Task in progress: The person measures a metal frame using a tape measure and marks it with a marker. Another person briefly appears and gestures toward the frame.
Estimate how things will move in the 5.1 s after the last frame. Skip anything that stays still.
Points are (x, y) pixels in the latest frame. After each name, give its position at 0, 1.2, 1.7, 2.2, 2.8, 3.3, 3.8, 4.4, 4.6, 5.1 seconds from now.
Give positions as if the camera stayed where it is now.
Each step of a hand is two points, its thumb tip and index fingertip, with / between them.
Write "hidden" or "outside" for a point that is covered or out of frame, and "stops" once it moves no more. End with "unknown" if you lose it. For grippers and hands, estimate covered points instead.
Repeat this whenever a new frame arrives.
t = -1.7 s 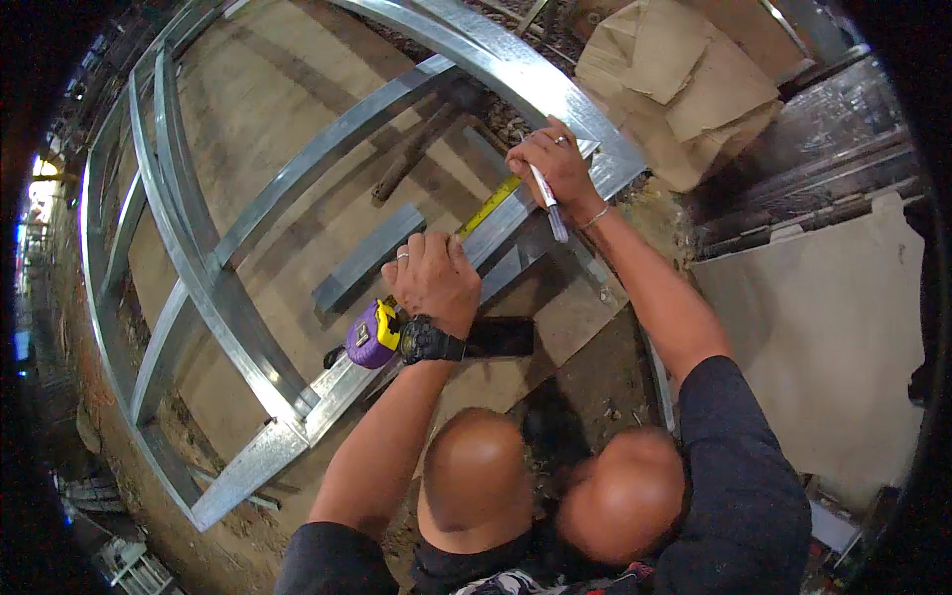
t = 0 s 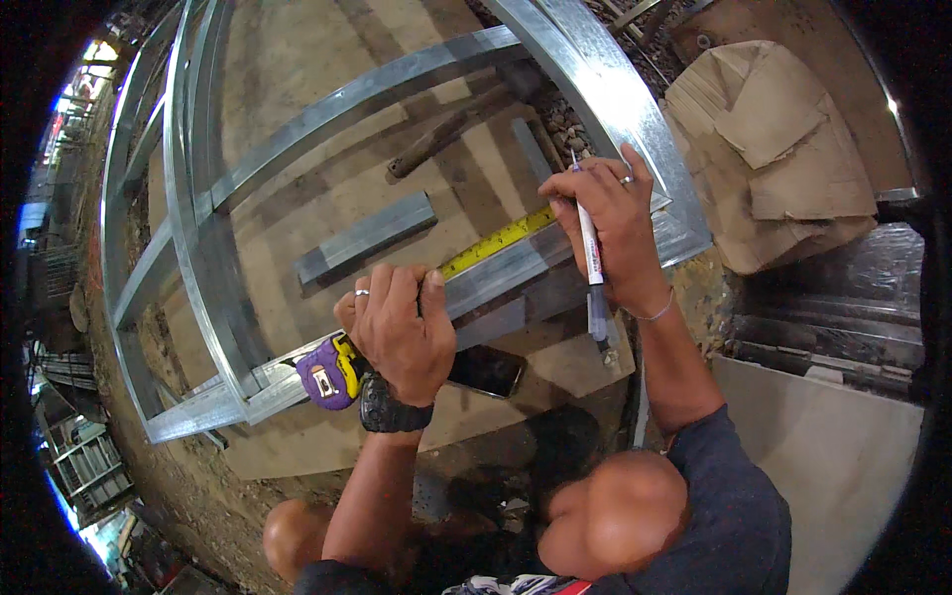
purple and yellow tape measure: (330, 372) (323, 363) (318, 351) stops
white marker with blue cap: (591, 253) (644, 254) (644, 319) (650, 318) (597, 321) (561, 332) (550, 334) (545, 335) stops
right hand: (560, 201)/(551, 185) (599, 184)/(594, 163) (607, 253)/(594, 224) (614, 257)/(586, 216) (527, 274)/(545, 270) (495, 281)/(505, 286) (479, 293)/(486, 293) (474, 295)/(487, 298) stops

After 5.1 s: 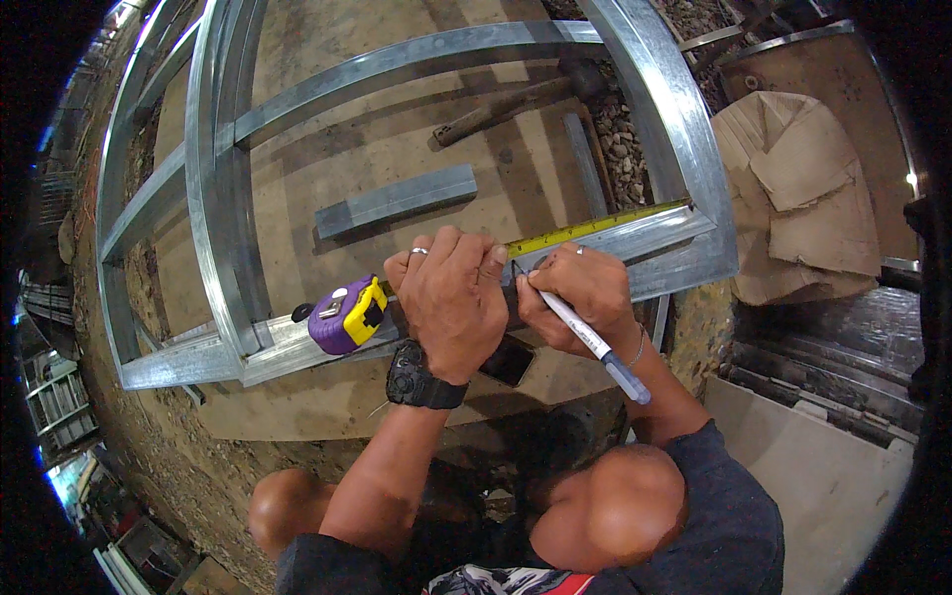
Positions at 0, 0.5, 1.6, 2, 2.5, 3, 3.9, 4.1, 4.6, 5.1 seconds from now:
purple and yellow tape measure: (347, 315) (347, 312) (353, 333) (370, 353) (373, 358) (374, 354) stops
white marker with blue cap: (586, 335) (621, 291) (572, 284) (578, 282) (576, 281) (571, 281) (636, 311) (653, 296) (652, 295) (591, 311)
left hand: (499, 251)/(488, 253) (492, 256)/(485, 256) (429, 288)/(418, 268) (431, 283)/(428, 269) (434, 287)/(440, 265) (448, 285)/(454, 261) (459, 279)/(461, 260) stops
right hand: (523, 282)/(542, 291) (570, 230)/(584, 203) (533, 230)/(536, 221) (536, 231)/(539, 219) (532, 230)/(537, 221) (533, 232)/(537, 219) (572, 234)/(571, 200) (598, 241)/(598, 219) (584, 255)/(599, 237) (511, 272)/(536, 283)

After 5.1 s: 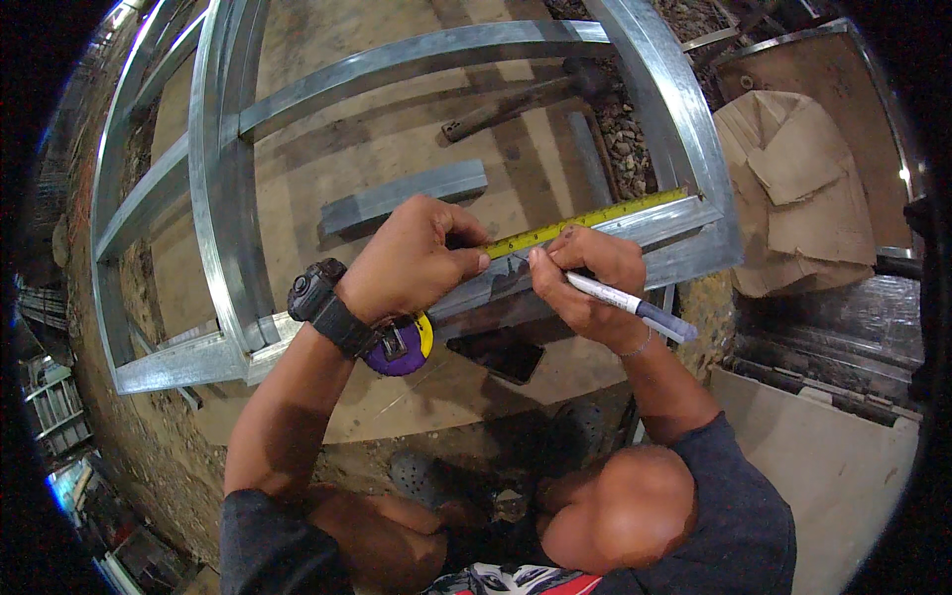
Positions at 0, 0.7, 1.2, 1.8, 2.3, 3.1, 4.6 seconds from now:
purple and yellow tape measure: (397, 344) (397, 343) (401, 336) (287, 336) (269, 347) (245, 382) (248, 379)
white marker with blue cap: (613, 296) (640, 259) (601, 238) (602, 241) (595, 237) (598, 260) (587, 341)
left hand: (480, 267)/(481, 249) (480, 264)/(483, 249) (483, 267)/(479, 223) (315, 340)/(307, 291) (310, 328)/(300, 293) (421, 270)/(419, 255) (429, 264)/(425, 252)
right hand: (532, 259)/(558, 269) (567, 227)/(574, 232) (540, 221)/(540, 199) (543, 215)/(547, 201) (539, 213)/(543, 198) (548, 222)/(548, 207) (541, 300)/(546, 256)

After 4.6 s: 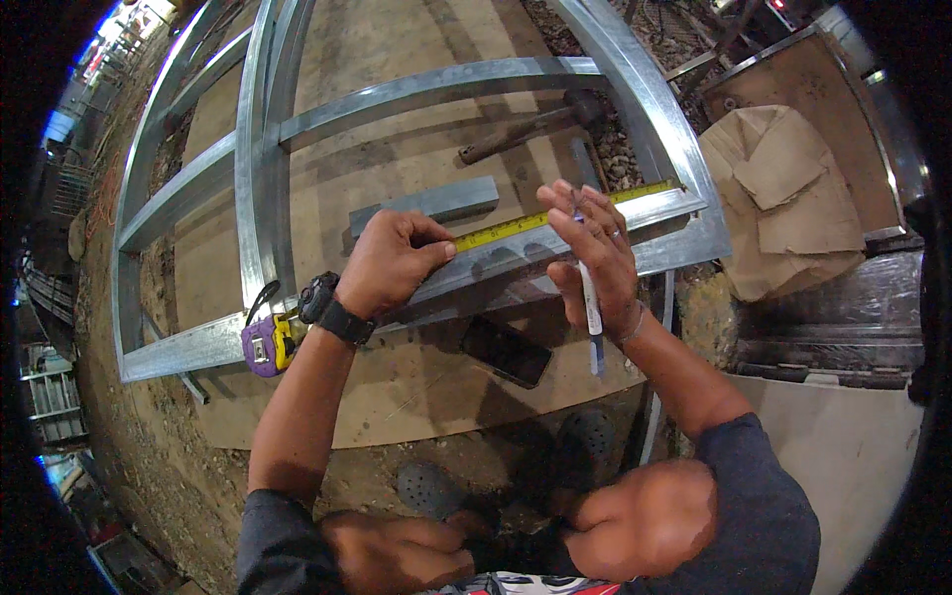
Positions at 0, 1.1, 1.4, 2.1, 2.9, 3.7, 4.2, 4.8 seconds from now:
white marker with blue cap: (589, 295) (535, 304) (534, 258) (539, 261) (548, 269) (541, 269) (670, 206) (604, 235)
left hand: (449, 251)/(446, 244) (455, 251)/(451, 244) (453, 252)/(453, 241) (432, 258)/(426, 256) stops
right hand: (547, 263)/(549, 219) (502, 266)/(488, 237) (506, 225)/(496, 203) (507, 227)/(497, 204) (475, 259)/(499, 257) (470, 256)/(495, 261) (639, 139)/(623, 120) (560, 197)/(561, 173)

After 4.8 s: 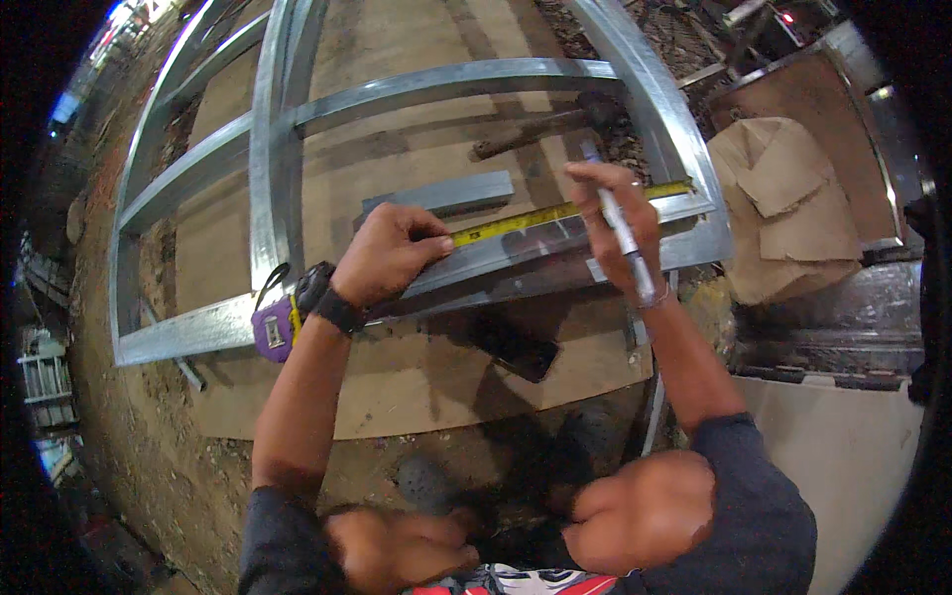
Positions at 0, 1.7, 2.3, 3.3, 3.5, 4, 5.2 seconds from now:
white marker with blue cap: (620, 229) (541, 264) (559, 242) (527, 255) (524, 254) (527, 246) (532, 240)
left hand: (446, 247)/(440, 243) (420, 261)/(412, 254) (422, 256)/(414, 249) (351, 299)/(343, 274) (347, 291)/(339, 268) (445, 330)/(417, 259) (349, 280)/(346, 268)
right hand: (580, 191)/(582, 168) (474, 255)/(501, 257) (485, 229)/(496, 228) (483, 241)/(474, 231) (480, 241)/(473, 230) (483, 236)/(473, 223) (487, 235)/(480, 221)

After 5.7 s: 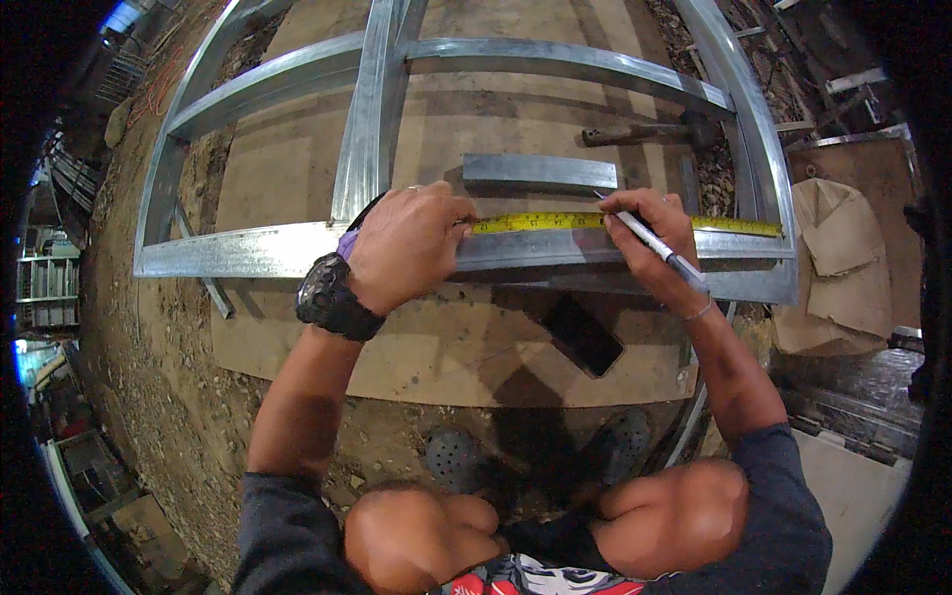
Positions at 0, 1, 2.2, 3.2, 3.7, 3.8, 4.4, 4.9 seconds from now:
purple and yellow tape measure: (361, 253) (374, 284) (379, 290) (378, 292) (379, 292) (379, 291) (385, 278) (343, 252)
white marker with blue cap: (654, 244) (655, 253) (604, 271) (599, 278) (600, 235) (598, 243) (596, 247) (593, 250)
left hand: (462, 228)/(463, 221) (454, 241)/(459, 231) (464, 244)/(470, 234) (461, 243)/(469, 235) (464, 242)/(473, 232) (462, 243)/(471, 231) (418, 292)/(414, 229) (368, 254)/(365, 231)
right hand: (613, 222)/(608, 207) (615, 230)/(615, 211) (543, 242)/(565, 252) (540, 250)/(557, 258) (556, 209)/(558, 189) (552, 221)/(551, 204) (542, 223)/(543, 208) (545, 223)/(542, 208)

